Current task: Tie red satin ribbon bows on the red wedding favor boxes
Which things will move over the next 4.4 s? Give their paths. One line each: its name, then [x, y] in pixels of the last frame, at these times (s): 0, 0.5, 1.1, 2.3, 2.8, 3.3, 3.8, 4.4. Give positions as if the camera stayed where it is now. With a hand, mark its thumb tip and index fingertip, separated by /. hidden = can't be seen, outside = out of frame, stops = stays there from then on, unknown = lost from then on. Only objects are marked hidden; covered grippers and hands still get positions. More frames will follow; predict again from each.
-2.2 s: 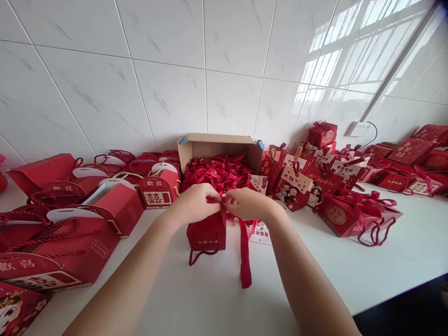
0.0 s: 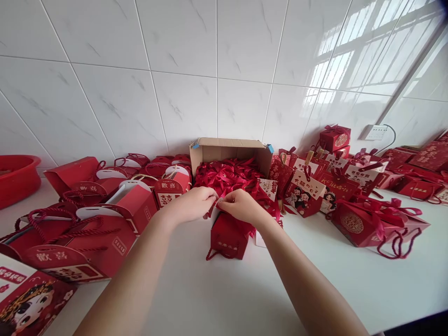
red satin ribbon: [218, 204] [212, 199] [217, 212] [227, 209] [222, 205] [224, 200] [217, 195] [219, 200]
left hand: [218, 200]/[215, 211] [173, 165]/[176, 164] [217, 215]/[215, 210] unknown
right hand: [221, 206]/[228, 214] [242, 193]/[243, 197] [250, 220]/[245, 214] [268, 211]/[258, 211] [256, 174]/[247, 183] [276, 152]/[252, 164] [265, 161]/[248, 155] [262, 163]/[245, 155]

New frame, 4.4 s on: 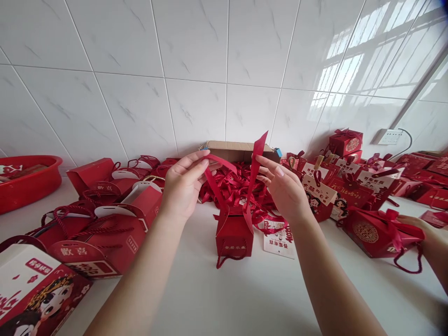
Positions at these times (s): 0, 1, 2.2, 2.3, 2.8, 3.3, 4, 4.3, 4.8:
small red favor box with cord handle: [234, 234] [235, 236] [234, 244] [234, 246] stops
red satin ribbon: [231, 203] [233, 200] [230, 203] [230, 203] [231, 190] [238, 189] [237, 201] [236, 201] [242, 196]
left hand: [210, 162]/[208, 154] [213, 158]/[210, 157] [212, 157]/[209, 158] [211, 157]/[210, 157] [231, 168]/[228, 171] [247, 185]/[240, 181] [239, 191]/[239, 186] [237, 182]/[237, 184] [227, 189]/[235, 175]
right hand: [274, 168]/[256, 159] [282, 167]/[266, 153] [265, 179]/[266, 153] [264, 179]/[265, 153] [255, 181]/[251, 167] [243, 187]/[245, 191] [247, 193]/[239, 195] [254, 192]/[236, 197] [266, 196]/[257, 192]

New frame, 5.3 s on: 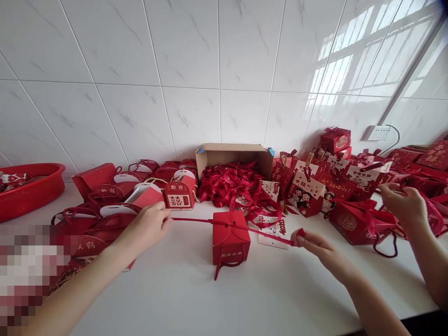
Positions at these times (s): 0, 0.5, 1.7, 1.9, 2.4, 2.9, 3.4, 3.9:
red satin ribbon: [230, 224] [230, 224] [230, 223] [230, 223] [229, 225] [229, 229] [232, 225] [241, 218]
left hand: [168, 216]/[163, 227] [192, 180]/[187, 178] [204, 217]/[203, 209] [218, 220]/[213, 214] [218, 218]/[203, 236] [216, 229]/[204, 238] [217, 221]/[213, 216] [237, 210]/[236, 214]
right hand: [296, 237]/[296, 247] [280, 175]/[275, 174] [264, 198]/[275, 207] [249, 214]/[252, 217] [244, 219]/[255, 235] [247, 226]/[260, 228] [256, 216]/[255, 222] [247, 214]/[251, 217]

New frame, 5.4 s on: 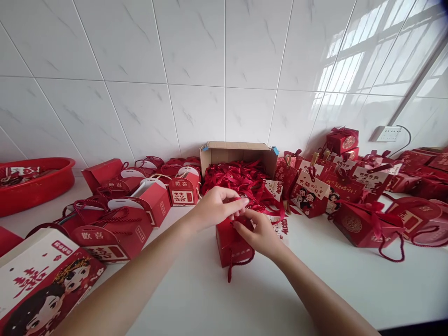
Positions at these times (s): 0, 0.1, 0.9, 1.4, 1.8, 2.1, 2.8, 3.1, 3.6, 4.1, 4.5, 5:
red satin ribbon: [240, 213] [242, 208] [237, 216] [236, 217] [235, 218] [235, 216] [240, 230] [236, 229] [234, 232] [235, 234] stops
left hand: [251, 200]/[245, 213] [257, 194]/[254, 198] [237, 217]/[233, 215] [236, 219]/[235, 211] [233, 214]/[236, 210] [235, 221]/[232, 218] [228, 225]/[234, 226] [227, 224]/[233, 226] [225, 225]/[229, 226] [229, 218]/[238, 218] [230, 227]/[235, 228] [234, 231]/[238, 233]
right hand: [236, 223]/[235, 227] [235, 221]/[239, 230] [238, 212]/[247, 214] [237, 224]/[235, 221] [234, 221]/[233, 231] [234, 218]/[231, 225] [253, 225]/[255, 226] [248, 220]/[238, 212] [248, 227]/[228, 234] [246, 236]/[228, 243] [252, 233]/[229, 244] [251, 234]/[229, 248]

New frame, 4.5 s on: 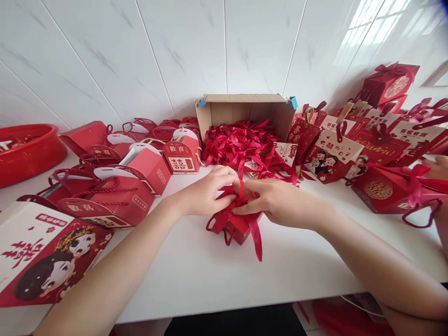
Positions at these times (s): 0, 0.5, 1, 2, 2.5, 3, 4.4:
red satin ribbon: [240, 204] [239, 206] [234, 207] [240, 203] [241, 204] [244, 202] [245, 197]
left hand: [233, 197]/[240, 197] [238, 201]/[242, 203] [228, 195]/[226, 203] [240, 199]/[222, 193] [245, 196]/[222, 192] [247, 197]/[221, 191] [247, 199]/[224, 193]
right hand: [259, 202]/[233, 214] [258, 203]/[233, 218] [257, 205]/[232, 220] [251, 202]/[248, 202] [253, 197]/[256, 199] [253, 193]/[259, 196] [261, 184]/[255, 186]

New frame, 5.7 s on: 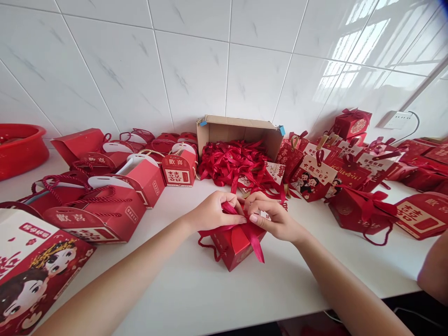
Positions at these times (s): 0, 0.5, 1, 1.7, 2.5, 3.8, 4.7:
small red favor box with cord handle: [237, 243] [235, 246] [240, 253] [239, 246] [240, 239] [244, 247] [245, 248]
red satin ribbon: [244, 221] [243, 222] [247, 228] [247, 219] [249, 218] [250, 223] [248, 232]
left hand: [248, 220]/[229, 215] [247, 225]/[226, 215] [253, 236]/[229, 220] [249, 224]/[232, 217] [252, 220]/[233, 217] [255, 223]/[230, 215] [236, 191]/[239, 207]
right hand: [252, 217]/[251, 222] [254, 210]/[259, 227] [256, 202]/[267, 225] [267, 208]/[245, 206] [257, 207]/[261, 226] [253, 209]/[270, 222] [269, 197]/[263, 205]

